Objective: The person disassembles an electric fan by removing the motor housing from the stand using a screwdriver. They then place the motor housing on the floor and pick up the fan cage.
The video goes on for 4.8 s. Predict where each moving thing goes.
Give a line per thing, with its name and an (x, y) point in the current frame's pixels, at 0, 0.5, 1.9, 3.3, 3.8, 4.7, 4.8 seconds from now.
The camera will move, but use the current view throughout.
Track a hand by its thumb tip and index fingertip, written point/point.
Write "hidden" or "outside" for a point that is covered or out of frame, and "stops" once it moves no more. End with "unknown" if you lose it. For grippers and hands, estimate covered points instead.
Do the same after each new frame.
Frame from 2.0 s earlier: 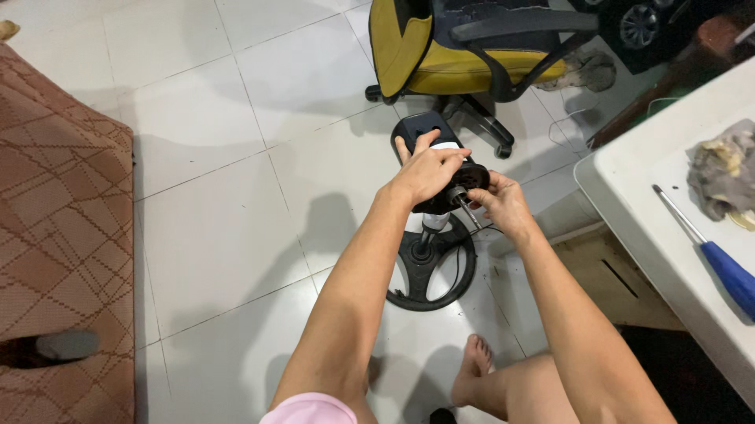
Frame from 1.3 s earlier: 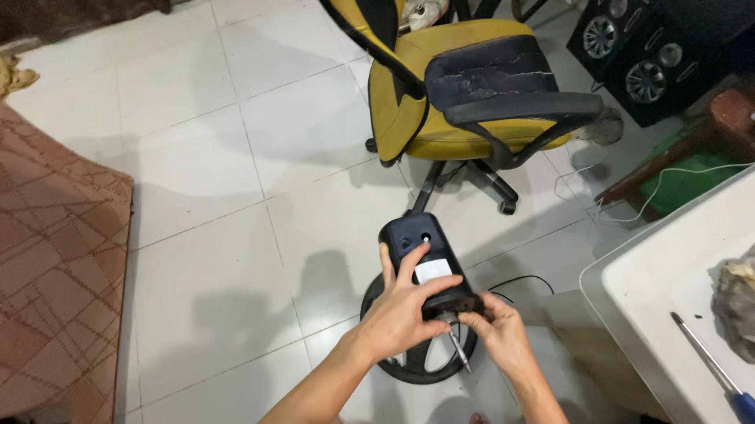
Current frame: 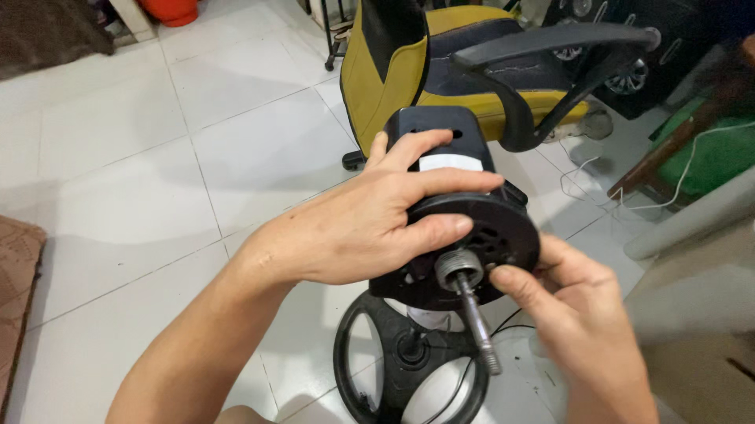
black and white pedestal fan without blades: (446, 259) (444, 291) (440, 290) (455, 262) stops
left hand: (459, 233)/(487, 190) (467, 274)/(486, 208) (450, 269)/(456, 230) (472, 240)/(476, 194) (465, 236)/(482, 189) (479, 215)/(486, 191) (471, 218)/(481, 190)
right hand: (502, 277)/(499, 249) (501, 276)/(498, 255) (475, 289)/(483, 264) (503, 250)/(515, 227) (497, 246)/(506, 225) (492, 239)/(499, 214) (488, 238)/(495, 213)

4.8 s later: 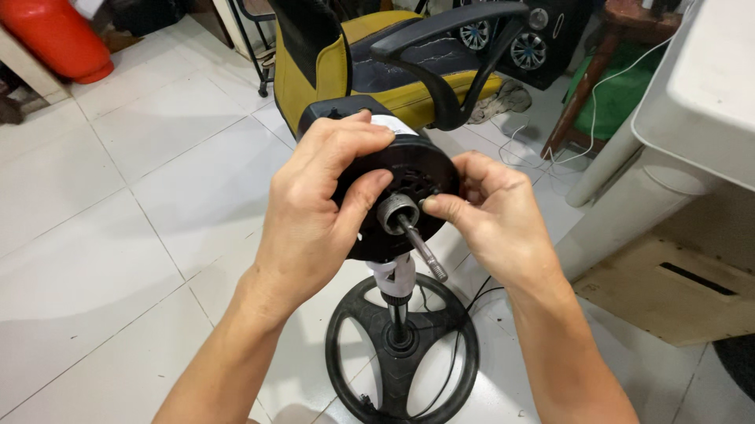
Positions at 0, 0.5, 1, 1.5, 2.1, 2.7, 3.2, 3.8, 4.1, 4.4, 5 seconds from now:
black and white pedestal fan without blades: (395, 227) (394, 229) (395, 232) (396, 234) (393, 239) (396, 241) (401, 243) stops
blue-handled screwdriver: hidden hidden hidden hidden outside outside (559, 306) (549, 318) (545, 316) (548, 318) (541, 324)
left hand: (387, 171)/(386, 137) (404, 182)/(407, 138) (414, 197)/(436, 148) (415, 196)/(429, 159) (408, 200)/(440, 157) (416, 198)/(438, 157) (421, 192)/(441, 163) (424, 191)/(450, 152) stops
right hand: (424, 202)/(426, 176) (424, 207)/(431, 175) (427, 210)/(451, 184) (434, 210)/(452, 190) (660, 202)/(687, 185) outside (585, 350)/(593, 309) (580, 366)/(580, 328) outside/(570, 341) outside/(573, 348) (565, 393)/(566, 341)

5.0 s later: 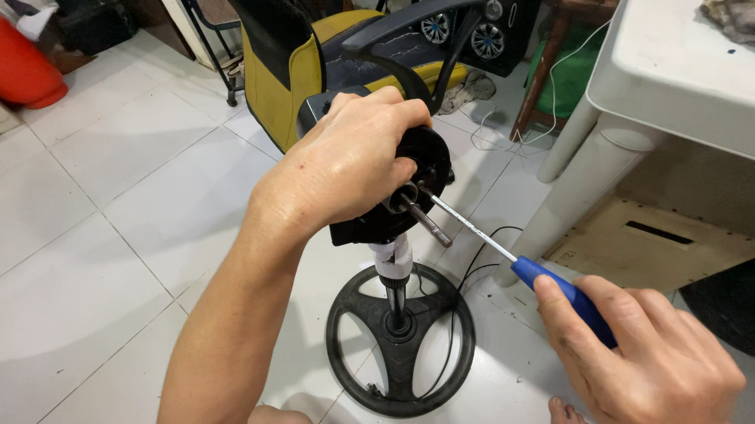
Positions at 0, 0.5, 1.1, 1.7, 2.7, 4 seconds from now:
blue-handled screwdriver: (524, 267) (524, 272) (514, 266) (531, 268) (524, 265) (510, 277)
right hand: (552, 331)/(548, 284) (554, 327)/(551, 283) (553, 316)/(543, 269) (570, 333)/(566, 276) (556, 330)/(556, 277) (542, 345)/(546, 299)

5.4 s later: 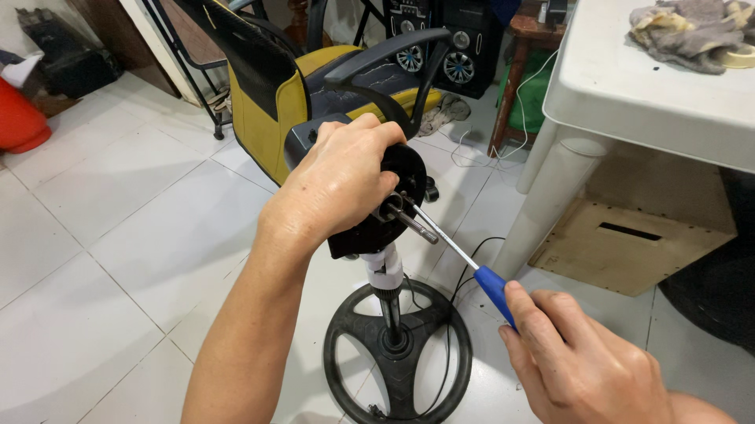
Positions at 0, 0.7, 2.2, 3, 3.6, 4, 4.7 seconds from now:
blue-handled screwdriver: (485, 277) (484, 278) (473, 291) (464, 290) (463, 286) (482, 268) (489, 254)
right hand: (511, 330)/(514, 287) (509, 330)/(511, 288) (494, 349)/(513, 315) (483, 343)/(494, 315) (492, 344)/(496, 307) (512, 314)/(529, 283) (523, 303)/(533, 263)

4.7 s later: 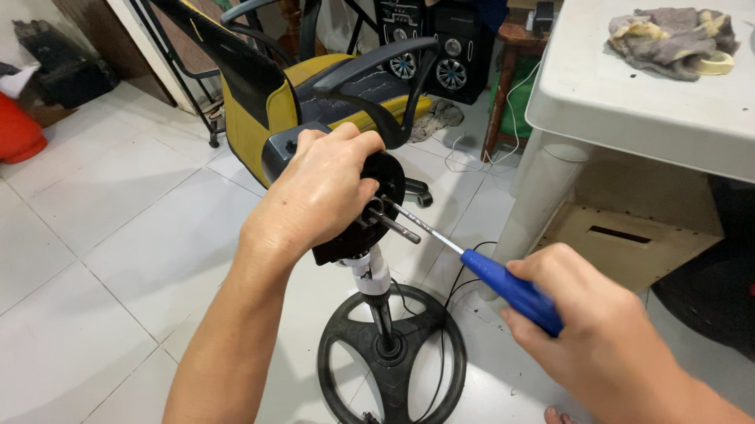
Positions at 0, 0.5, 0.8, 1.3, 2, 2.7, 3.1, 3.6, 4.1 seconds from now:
right hand: (507, 308)/(516, 268) (517, 307)/(509, 284) (502, 319)/(510, 271) (509, 295)/(513, 268) (495, 293)/(508, 263) (527, 292)/(524, 264) (520, 289)/(519, 266) (517, 303)/(513, 265) (520, 264)/(511, 276)

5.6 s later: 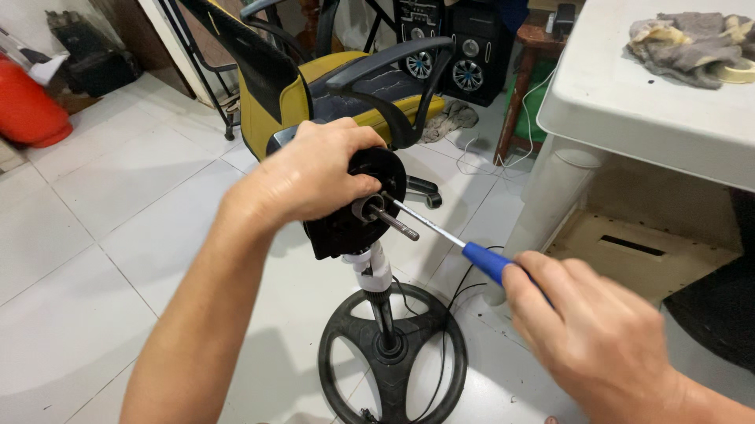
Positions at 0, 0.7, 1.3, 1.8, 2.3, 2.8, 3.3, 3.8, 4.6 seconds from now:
black and white pedestal fan without blades: (362, 224) (365, 221) (369, 222) (368, 216) (365, 219) (365, 219) (362, 229) (359, 230) (191, 242)
blue-handled screwdriver: (474, 252) (483, 249) (487, 252) (491, 241) (488, 244) (475, 258) (524, 281) (493, 267) (451, 339)
left hand: (379, 188)/(384, 146) (360, 177)/(375, 159) (366, 173)/(381, 157) (368, 153)/(377, 148) (362, 165)/(381, 143) (363, 168)/(384, 147) (281, 203)/(265, 150) (394, 279)/(365, 250) (220, 238)/(191, 224)
right hand: (513, 300)/(513, 268) (517, 292)/(518, 254) (519, 300)/(524, 262) (539, 247)/(537, 250) (537, 292)/(532, 254) (511, 294)/(515, 292) (564, 326)/(539, 307) (482, 294)/(489, 291) (441, 350)/(447, 349)

